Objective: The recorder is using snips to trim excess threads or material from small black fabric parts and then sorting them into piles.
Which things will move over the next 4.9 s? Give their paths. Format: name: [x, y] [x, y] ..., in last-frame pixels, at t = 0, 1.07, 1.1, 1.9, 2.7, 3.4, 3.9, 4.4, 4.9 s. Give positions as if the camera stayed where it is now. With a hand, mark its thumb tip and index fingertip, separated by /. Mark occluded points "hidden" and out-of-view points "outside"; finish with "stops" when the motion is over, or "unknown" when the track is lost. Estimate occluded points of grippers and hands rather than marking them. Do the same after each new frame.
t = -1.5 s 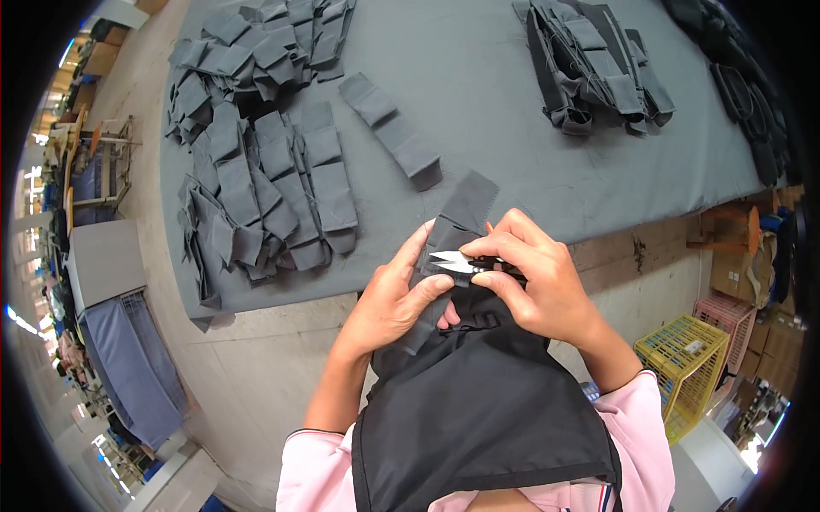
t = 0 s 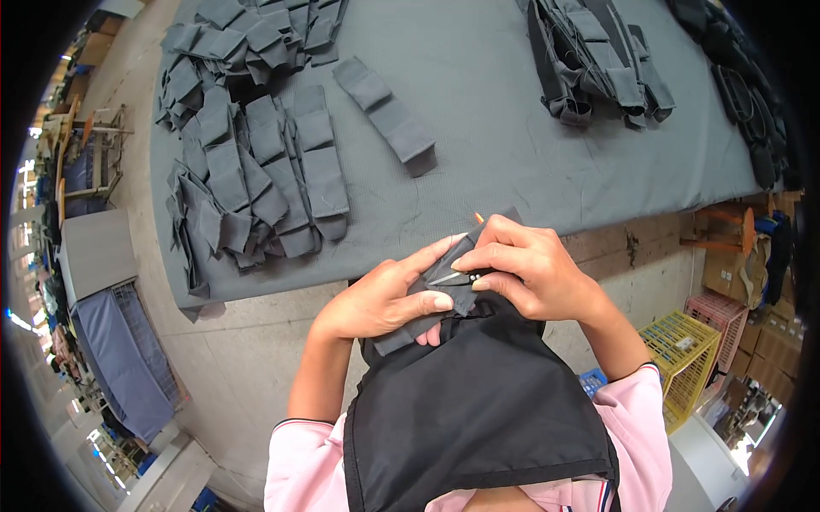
dark gray looped fabric strip: [442, 284] [441, 199] [443, 195] [412, 175] [431, 185] [471, 190] [468, 191] [456, 187] [452, 195]
thread snips: [464, 276] [488, 246] [489, 236] [507, 244] [475, 157] [517, 169] [490, 185] [496, 197] [505, 205]
left hand: [451, 302]/[456, 242] [440, 198]/[450, 177] [438, 198]/[448, 177] [387, 155]/[421, 159] [446, 210]/[442, 180] [468, 220]/[467, 193] [461, 213]/[462, 187] [458, 213]/[459, 194] [457, 224]/[457, 204]
right hand: [482, 280]/[468, 263] [471, 236]/[465, 231] [470, 231]/[461, 228] [472, 237]/[465, 230] [457, 146]/[473, 136] [489, 159]/[489, 165] [468, 179]/[465, 172] [475, 188]/[464, 187] [478, 198]/[461, 199]

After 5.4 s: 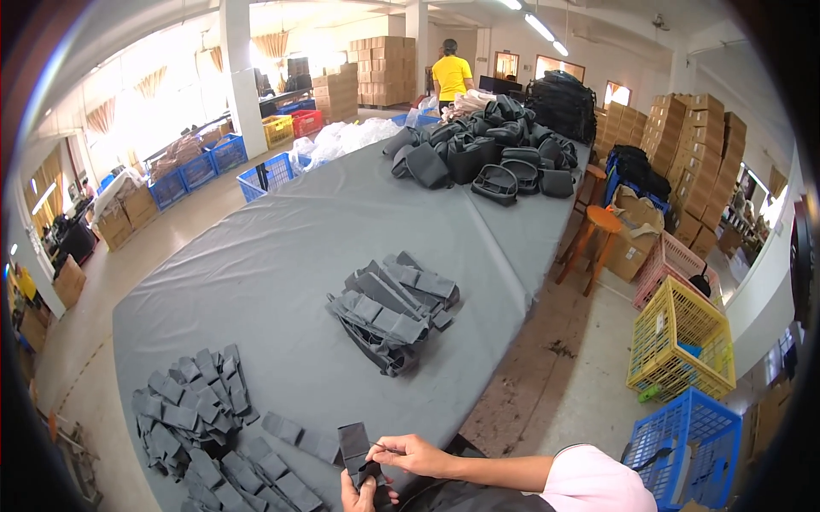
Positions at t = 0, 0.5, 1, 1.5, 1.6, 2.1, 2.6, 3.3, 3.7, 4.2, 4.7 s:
dark gray looped fabric strip: [359, 465] [361, 461] [341, 460] [349, 465] [353, 468] [368, 476] [382, 476] [368, 488] stops
thread snips: [391, 451] [388, 448] [393, 437] [395, 456] [397, 461] [394, 443] [384, 420] [400, 464] [398, 462] [400, 464] [405, 465]
left hand: [375, 476]/[371, 466] [377, 475]/[373, 465] [341, 459]/[344, 448] [318, 464]/[364, 458] [321, 466]/[364, 458] [368, 476]/[351, 458] [383, 481]/[378, 475] [369, 484]/[356, 467] [374, 488]/[357, 465] [375, 491]/[362, 471] [377, 492]/[371, 477]
right hand: [375, 457]/[367, 460] [373, 456]/[364, 459] [378, 438]/[366, 445] [377, 459]/[365, 457] [377, 467]/[363, 459] [380, 448]/[380, 449] [373, 428]/[377, 432] [404, 470]/[392, 455] [400, 466]/[391, 454] [403, 469]/[394, 457] [404, 470]/[397, 460]

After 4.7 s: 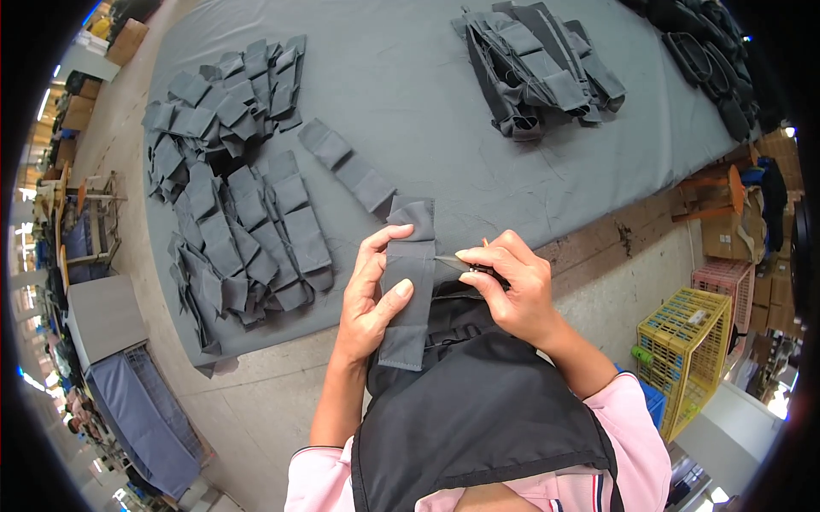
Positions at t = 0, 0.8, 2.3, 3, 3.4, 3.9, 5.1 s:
dark gray looped fabric strip: [409, 275] [415, 282] [423, 240] [413, 237] [417, 229] [418, 232] [406, 255]
thread snips: [471, 268] [448, 256] [458, 211] [466, 202] [462, 214] [485, 233] [475, 261]
left hand: [414, 289]/[415, 260] [421, 279]/[424, 244] [443, 274]/[426, 223] [447, 277]/[413, 238] [449, 270]/[420, 205] [440, 277]/[411, 201] [426, 299]/[404, 225]
right hand: [466, 272]/[467, 255] [445, 266]/[446, 241] [434, 220]/[437, 227] [439, 218]/[426, 211] [439, 227]/[444, 234] [447, 235]/[456, 229] [468, 269]/[468, 248]

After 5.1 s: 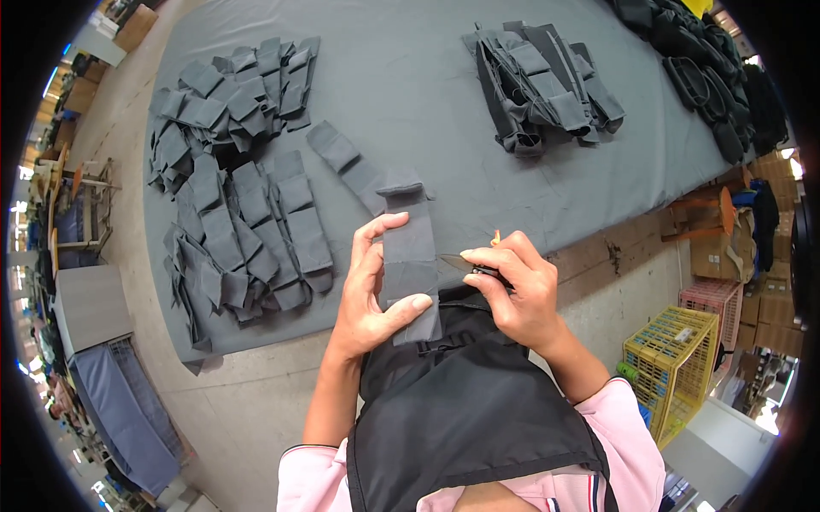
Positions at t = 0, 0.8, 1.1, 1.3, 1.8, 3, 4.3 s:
thread snips: [478, 269] [454, 279] [487, 289] [485, 277] [487, 289] [466, 294] [470, 279]
left hand: [430, 304]/[411, 232] [442, 321]/[416, 274] [445, 315]/[417, 256] [447, 321]/[413, 250] [418, 304]/[411, 237] [419, 296]/[405, 255] [438, 299]/[406, 280]
right hand: [470, 277]/[472, 256] [456, 288]/[457, 267] [459, 293]/[454, 263] [450, 278]/[453, 269] [467, 319]/[472, 312] [468, 302]/[473, 285] [451, 289]/[448, 276]

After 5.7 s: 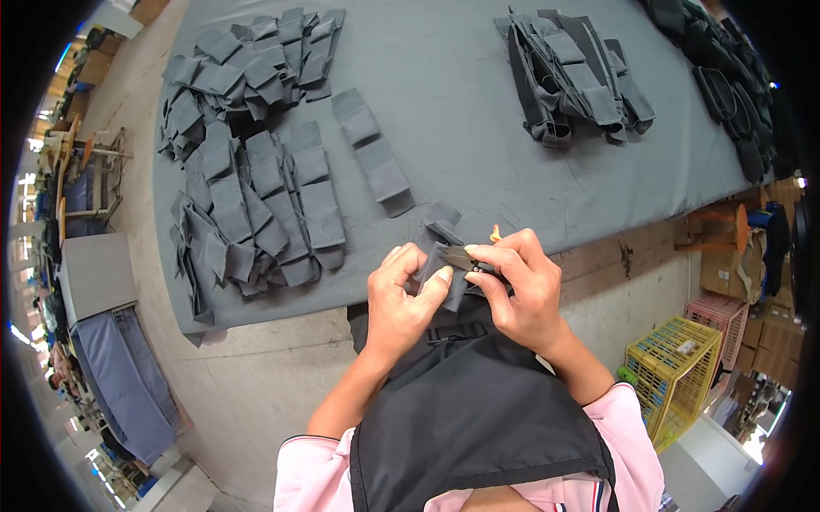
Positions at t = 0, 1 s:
dark gray looped fabric strip: [436, 253] [459, 255]
thread snips: [471, 261] [506, 235]
left hand: [445, 270]/[420, 280] [442, 274]/[441, 284]
right hand: [473, 270]/[478, 249] [468, 242]/[478, 243]

